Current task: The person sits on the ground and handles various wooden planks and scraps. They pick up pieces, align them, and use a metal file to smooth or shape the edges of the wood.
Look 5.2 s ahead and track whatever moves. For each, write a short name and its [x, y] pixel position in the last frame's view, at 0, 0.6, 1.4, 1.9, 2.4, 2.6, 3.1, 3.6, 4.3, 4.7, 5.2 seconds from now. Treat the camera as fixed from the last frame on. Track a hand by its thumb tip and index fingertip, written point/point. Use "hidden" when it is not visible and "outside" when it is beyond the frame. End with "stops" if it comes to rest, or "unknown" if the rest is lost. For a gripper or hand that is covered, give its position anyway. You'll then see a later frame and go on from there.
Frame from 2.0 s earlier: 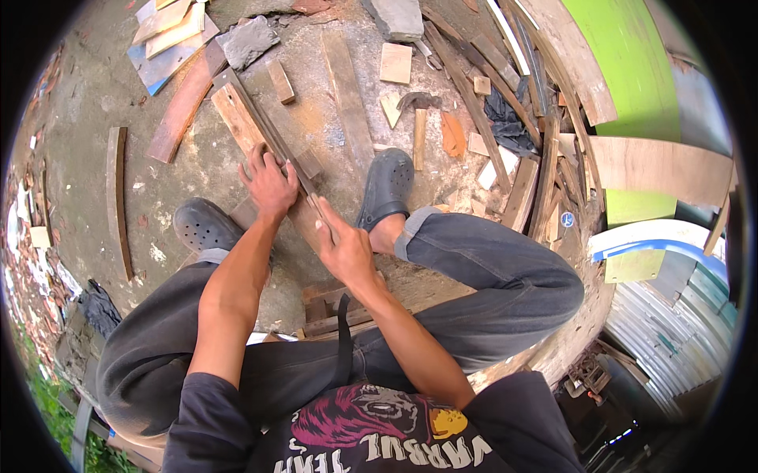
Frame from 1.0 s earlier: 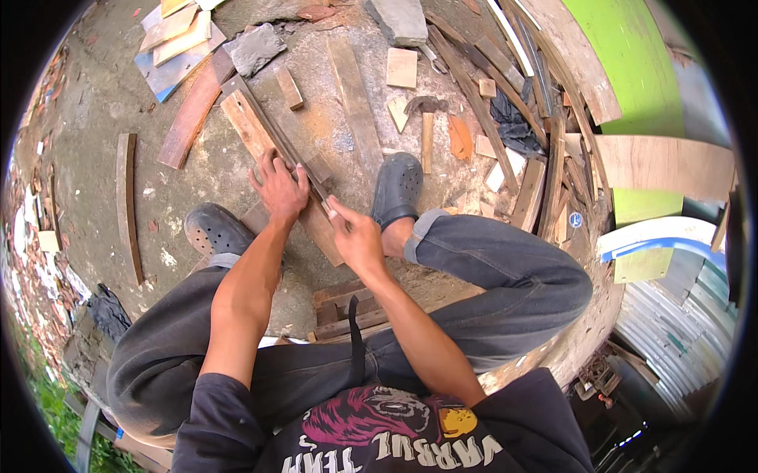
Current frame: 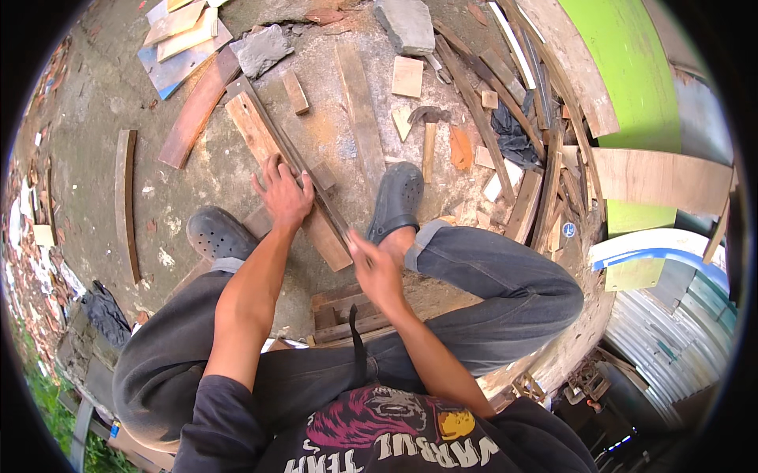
hand saw with wooden handle: [320, 194] [330, 215] [324, 205] [307, 173] [341, 230] [303, 164] [329, 212] [320, 191] [337, 217] [328, 199] [305, 173]
right hand: [352, 247]/[353, 232] [364, 266]/[363, 250] [358, 258]/[356, 241] [338, 222]/[343, 213] [373, 279]/[371, 264] [341, 222]/[342, 210] [359, 263]/[359, 248] [345, 229]/[345, 215] [370, 265]/[372, 250] [354, 237]/[357, 225] [343, 226]/[347, 218]

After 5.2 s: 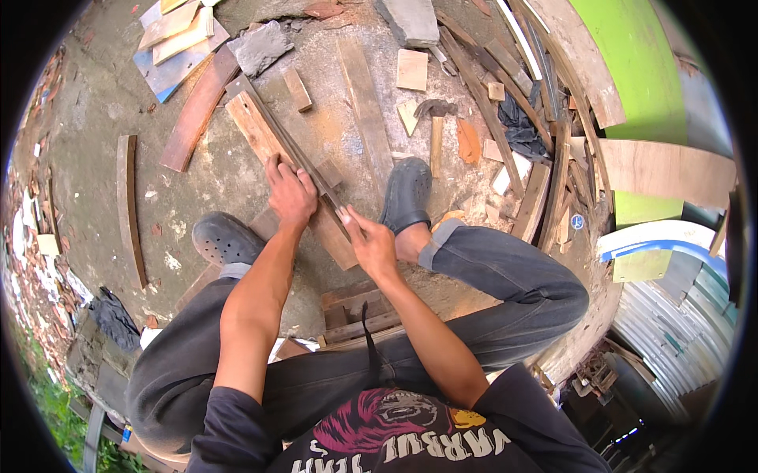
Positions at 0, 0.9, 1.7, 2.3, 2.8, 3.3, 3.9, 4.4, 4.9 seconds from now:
hand saw with wooden handle: [311, 173] [348, 220] [314, 176] [320, 175] [325, 202] [441, 182] [411, 201] [399, 205] [374, 212]
short dark wooden slat: [296, 200] [291, 200] [289, 184] [295, 185] [293, 194] [295, 188] [296, 183] [289, 177] [289, 172]
left hand: [303, 175]/[290, 172] [295, 171]/[282, 165] [300, 165]/[280, 157] [323, 218]/[302, 182] [342, 213]/[303, 180] [379, 241]/[386, 207] [301, 200]/[287, 170] [292, 188]/[278, 163] [299, 178]/[257, 166]
right hand: [352, 226]/[355, 217] [384, 268]/[384, 253] [346, 211]/[348, 204] [347, 203]/[357, 181] [372, 250]/[375, 221] [485, 254]/[484, 213] [447, 258]/[446, 226] [434, 259]/[435, 229] [417, 264]/[418, 233]

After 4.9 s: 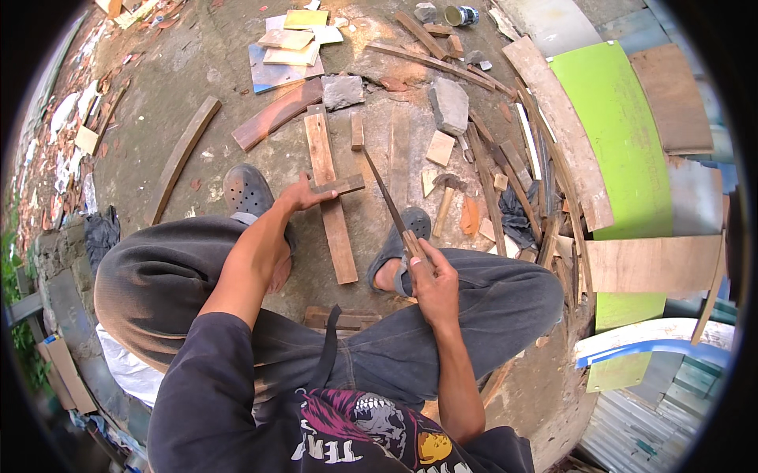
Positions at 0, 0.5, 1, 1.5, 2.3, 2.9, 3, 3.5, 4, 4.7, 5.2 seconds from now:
hand saw with wooden handle: [393, 210] [381, 213] [366, 225] [358, 220] [366, 219] [364, 216] [359, 199] [363, 216] [359, 194] [348, 191] [360, 219]
short dark wooden slat: [328, 189] [331, 197] [328, 201] [330, 205] [324, 204] [321, 202] [322, 200] [322, 201] [325, 201] [326, 202] [331, 203]
left hand: [336, 194]/[304, 177] [341, 204]/[310, 194] [342, 203]/[328, 177] [345, 192]/[333, 184] [341, 190]/[327, 183] [339, 189]/[327, 183] [340, 189]/[328, 184] [339, 188]/[328, 182] [340, 191]/[329, 186] [343, 202]/[334, 184] [343, 209]/[335, 184]
right hand: [413, 258]/[419, 241] [400, 264]/[408, 246] [372, 266]/[382, 248] [361, 287]/[373, 257] [373, 270]/[377, 250] [366, 260]/[371, 243] [363, 250]/[367, 235] [363, 258]/[368, 238] [359, 243]/[363, 228] [350, 250]/[363, 221] [366, 268]/[377, 248]

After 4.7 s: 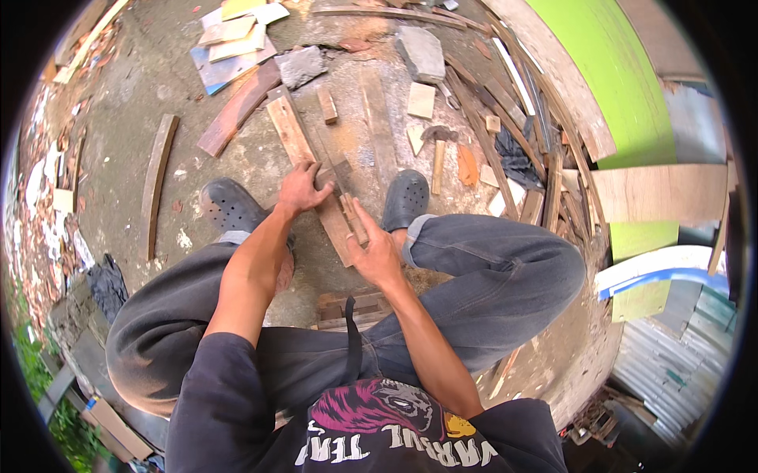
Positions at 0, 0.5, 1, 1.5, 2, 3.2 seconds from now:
hand saw with wooden handle: [332, 175] [351, 204] [351, 207] [347, 189] [357, 200] [354, 201]
left hand: [331, 182]/[318, 166] [334, 188]/[319, 164] [329, 188]/[311, 163] [330, 189]/[312, 169] [328, 164]/[320, 162] [324, 171]/[310, 169]
right hand: [349, 238]/[356, 202] [369, 256]/[377, 231] [367, 260]/[370, 236] [362, 257]/[369, 228] [372, 263]/[377, 237] [360, 256]/[365, 229]

